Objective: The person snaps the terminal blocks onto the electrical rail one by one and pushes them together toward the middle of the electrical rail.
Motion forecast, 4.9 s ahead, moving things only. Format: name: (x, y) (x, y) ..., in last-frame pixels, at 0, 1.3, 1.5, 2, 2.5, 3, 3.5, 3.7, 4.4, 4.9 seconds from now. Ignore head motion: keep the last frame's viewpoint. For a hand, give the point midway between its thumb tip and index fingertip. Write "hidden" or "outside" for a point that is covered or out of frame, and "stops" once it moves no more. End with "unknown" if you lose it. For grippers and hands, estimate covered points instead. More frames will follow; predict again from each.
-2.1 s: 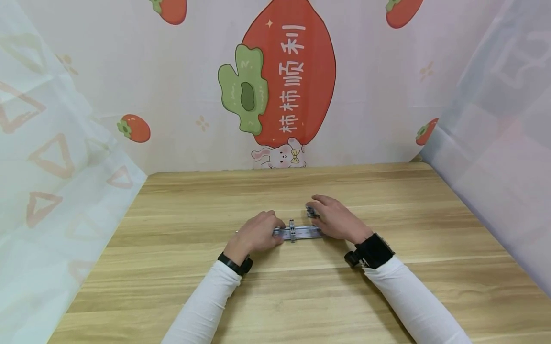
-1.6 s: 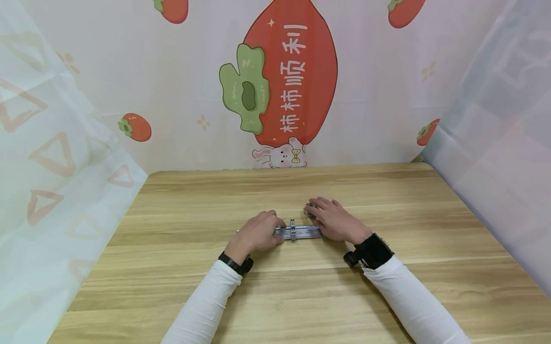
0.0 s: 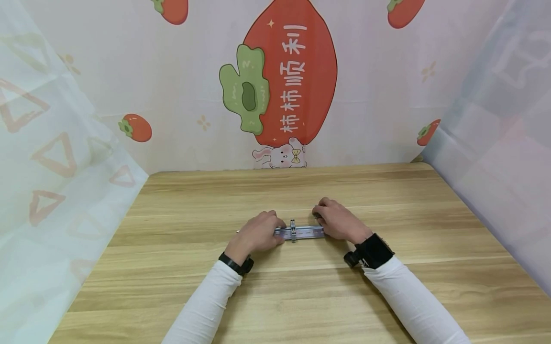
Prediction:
gray terminal block: (317, 215) (318, 216) (319, 216) (319, 214) (318, 212) (317, 208) (317, 207) (316, 207) (311, 205) (311, 205)
right hand: (312, 218) (313, 216) (314, 216) (313, 215) (312, 213) (310, 210) (309, 211) (308, 211) (306, 208) (309, 204)

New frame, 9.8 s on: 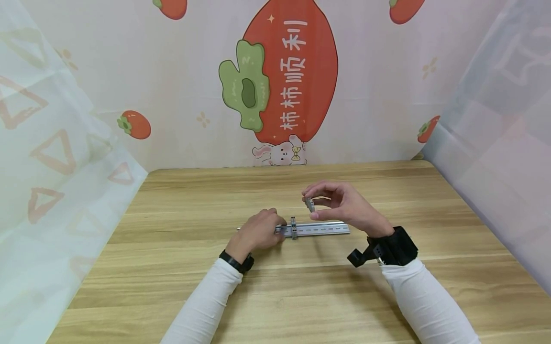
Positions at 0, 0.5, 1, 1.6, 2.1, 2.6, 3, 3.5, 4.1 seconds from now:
gray terminal block: (309, 204) (308, 204) (309, 205) (307, 207) (306, 209) (307, 210) (308, 213) (308, 214) (307, 218)
right hand: (307, 206) (306, 206) (306, 206) (304, 207) (304, 209) (305, 212) (305, 214) (304, 214) (303, 220)

